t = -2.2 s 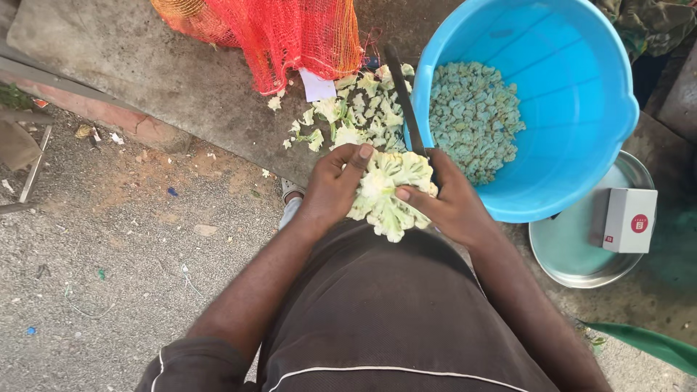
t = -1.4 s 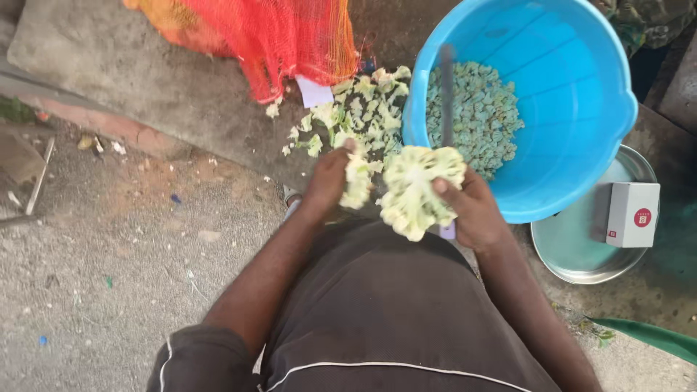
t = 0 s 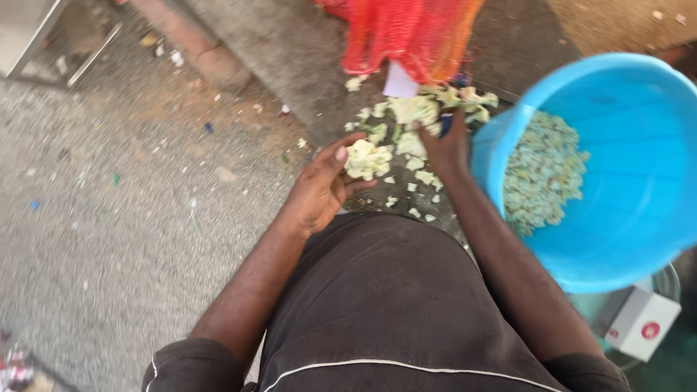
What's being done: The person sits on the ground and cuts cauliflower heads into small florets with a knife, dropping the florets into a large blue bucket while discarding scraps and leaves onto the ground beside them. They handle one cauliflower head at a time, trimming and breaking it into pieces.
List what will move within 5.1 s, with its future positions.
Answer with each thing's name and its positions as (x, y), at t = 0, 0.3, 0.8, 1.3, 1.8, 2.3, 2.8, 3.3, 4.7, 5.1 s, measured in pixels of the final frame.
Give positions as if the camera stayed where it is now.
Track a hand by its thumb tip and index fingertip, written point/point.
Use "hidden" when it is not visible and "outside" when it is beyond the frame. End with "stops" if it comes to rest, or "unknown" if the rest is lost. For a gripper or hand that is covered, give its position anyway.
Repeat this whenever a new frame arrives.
knife with blue and lilac handle: (448, 115) (456, 79) (420, 128) (435, 129) (462, 112) (585, 211) (575, 235) (629, 240) (585, 229) (537, 238)
large cauliflower head section: (414, 111) (434, 90) (455, 81) stops
medium cauliflower chunk: (367, 159) (359, 147) (408, 132) (443, 130) (462, 132) (514, 217) (528, 243) (511, 224) (522, 194) (515, 206)
left hand: (347, 154)/(361, 136) (340, 139)/(356, 124) (396, 120)/(417, 100) (440, 111)/(452, 107) (472, 143)/(478, 114) (520, 237)/(525, 213) (545, 242)/(559, 229) (540, 230)/(545, 222) (540, 211)/(553, 191) (537, 223)/(542, 210)
right hand: (402, 110)/(439, 91) (439, 93)/(456, 79) (432, 178)/(439, 175) (438, 179)/(456, 182) (460, 179)/(470, 174) (531, 233)/(549, 221) (527, 255)/(539, 240) (574, 250)/(580, 233) (561, 248)/(564, 243) (533, 245)/(539, 239)

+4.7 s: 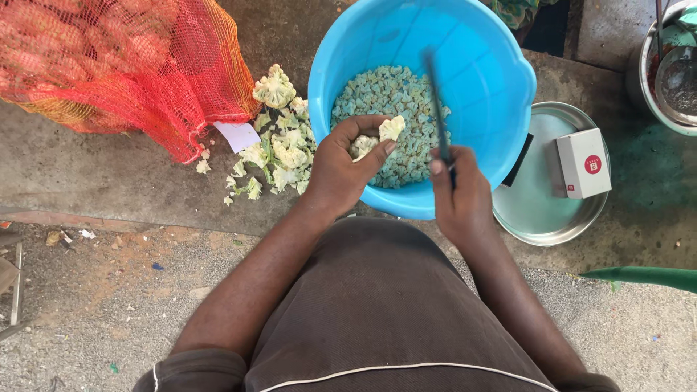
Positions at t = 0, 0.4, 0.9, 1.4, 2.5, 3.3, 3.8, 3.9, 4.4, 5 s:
knife with blue and lilac handle: (441, 131) (415, 167) (450, 140) (421, 145) (418, 119) (370, 109) (277, 160) (266, 168) (260, 180) (285, 155)
medium cauliflower chunk: (366, 145) (373, 157) (384, 159) (389, 134) (401, 136) (368, 123) (275, 148) (263, 156) (258, 172) (267, 180)
left hand: (390, 147)/(388, 123) (398, 158)/(398, 142) (389, 127)/(390, 125) (377, 115)/(394, 111) (395, 149)/(407, 104) (358, 130)/(371, 98) (266, 157)/(273, 130) (256, 166)/(262, 140) (251, 178)/(257, 155) (261, 185)/(264, 162)
right hand: (434, 162)/(439, 153) (415, 176)/(419, 165) (445, 163)/(435, 165) (426, 173)/(407, 181) (415, 164)/(408, 168) (382, 145)/(378, 168) (285, 161)/(296, 186) (273, 168)/(286, 190) (270, 181)/(283, 198) (285, 147)/(285, 176)

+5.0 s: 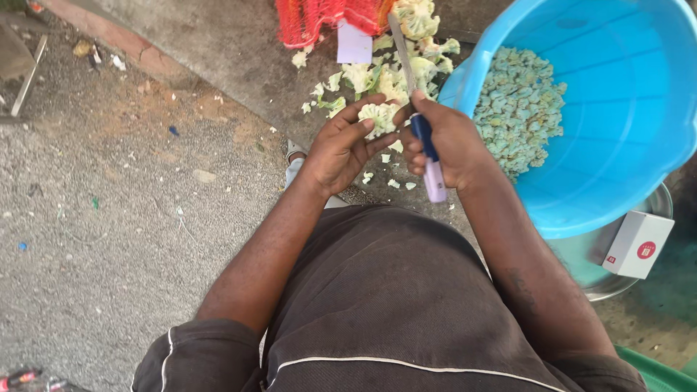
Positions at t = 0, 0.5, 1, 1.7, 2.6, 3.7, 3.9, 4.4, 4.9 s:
knife with blue and lilac handle: (415, 103) (559, 105) (585, 191) (572, 233) (559, 169) (547, 164) (550, 166) (567, 130) (546, 167)
medium cauliflower chunk: (378, 118) (442, 90) hidden hidden hidden hidden hidden hidden hidden
small cauliflower floret: hidden hidden hidden (475, 144) (534, 151) (561, 133) (561, 136) (560, 135) (549, 126)
left hand: (371, 120)/(382, 97) (438, 91)/(454, 72) (370, 161)/(369, 147) (494, 163)/(493, 140) (530, 158)/(545, 137) (560, 142)/(565, 125) (557, 144)/(562, 132) (566, 138)/(573, 125) (547, 140)/(560, 117)
right hand: (419, 94)/(401, 125) (529, 133)/(521, 129) (556, 204)/(547, 202) (541, 243)/(535, 240) (525, 170)/(549, 153) (538, 170)/(551, 164) (539, 174)/(552, 168) (541, 161)/(532, 164) (538, 172)/(539, 172)

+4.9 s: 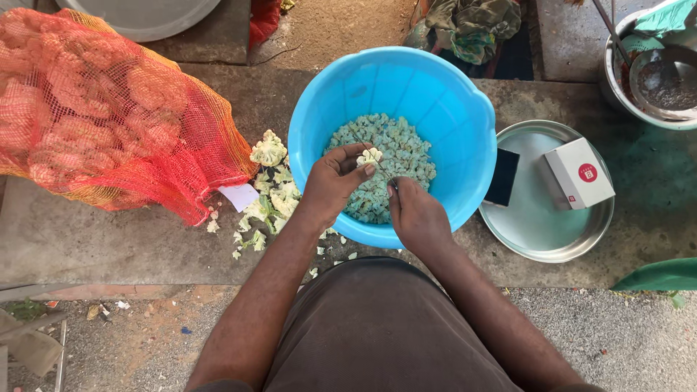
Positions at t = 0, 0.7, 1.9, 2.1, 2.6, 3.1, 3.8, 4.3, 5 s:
knife with blue and lilac handle: (393, 183) (386, 188) (368, 164) (369, 161) (434, 183) (457, 193) (459, 194) (440, 199) (451, 202)
small cauliflower floret: (369, 158) (377, 172) (373, 168) (377, 173) hidden hidden hidden hidden hidden
left hand: (374, 167)/(374, 147) (377, 180)/(379, 164) (374, 177)/(380, 158) (382, 180)/(384, 157) (314, 122)/(308, 93) (310, 207)/(279, 190) (212, 212)/(211, 197) (265, 230)/(261, 218) (303, 228)/(301, 217)
right hand: (390, 191)/(394, 189) (387, 197)/(394, 199) (380, 197)/(389, 199) (381, 195)/(386, 181) (429, 195)/(427, 185) (448, 200)/(436, 200) (451, 199)/(442, 201) (428, 209)/(426, 206) (444, 215)/(435, 206)

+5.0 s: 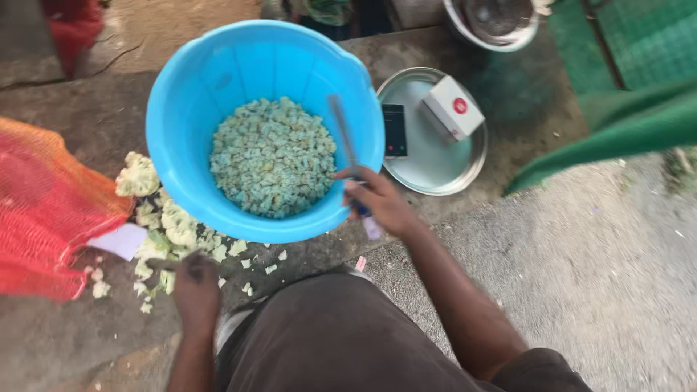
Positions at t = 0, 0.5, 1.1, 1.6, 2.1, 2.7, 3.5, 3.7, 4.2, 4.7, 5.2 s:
knife with blue and lilac handle: (353, 166) (414, 137) (404, 145) (427, 157) (440, 202) (326, 117) (252, 181) (251, 180) (234, 180) (261, 164) (282, 161)
large cauliflower head section: (137, 175) (137, 175) (137, 175) (137, 175) (134, 159) (161, 220) (247, 230) (249, 226) (248, 228) (268, 215) (279, 200)
round cauliflower floret cluster: hidden hidden hidden hidden hidden hidden hidden hidden (197, 217) (137, 233) (180, 220)
left hand: (211, 245)/(204, 234) (247, 293)/(240, 284) (239, 316)/(230, 312) (179, 224)/(163, 211) (158, 145)/(119, 159) (171, 231)/(126, 197) (228, 214)/(234, 202) (228, 210)/(231, 196) (210, 209)/(203, 200) (159, 216)/(118, 215) (223, 224)/(203, 219)
right hand: (351, 180)/(340, 175) (414, 152)/(418, 136) (398, 147)/(398, 130) (408, 170)/(416, 170) (422, 211)/(424, 205) (309, 157)/(306, 143) (258, 226)/(253, 201) (257, 240)/(252, 199) (248, 238)/(240, 210) (252, 217)/(260, 195) (269, 205)/(273, 182)

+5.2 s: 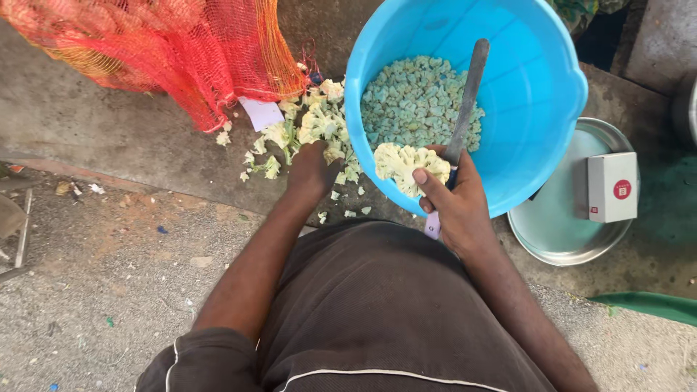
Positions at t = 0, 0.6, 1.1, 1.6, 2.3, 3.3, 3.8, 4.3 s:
knife with blue and lilac handle: (457, 139) (385, 137) (364, 130) (341, 124) (358, 111) (308, 122) (304, 131) (311, 163)
large cauliflower head section: (411, 167) (381, 169) (309, 125) (326, 94) stops
wedge-shaped cauliflower floret: hidden (338, 180) (216, 182) (296, 160) (349, 132) (318, 140) (322, 143) (316, 150)
left hand: (348, 154)/(333, 138) (355, 186)/(340, 169) (216, 189)/(207, 167) (293, 183)/(289, 141) (347, 145)/(347, 110) (314, 151)/(314, 123) (313, 157)/(317, 133) (307, 162)/(316, 140)
right hand: (418, 171)/(429, 151) (362, 190)/(387, 145) (287, 150)/(298, 105) (357, 148)/(349, 158) (377, 146)/(382, 156) (335, 149)/(345, 163) (331, 158)/(342, 173) (320, 169)/(329, 190)

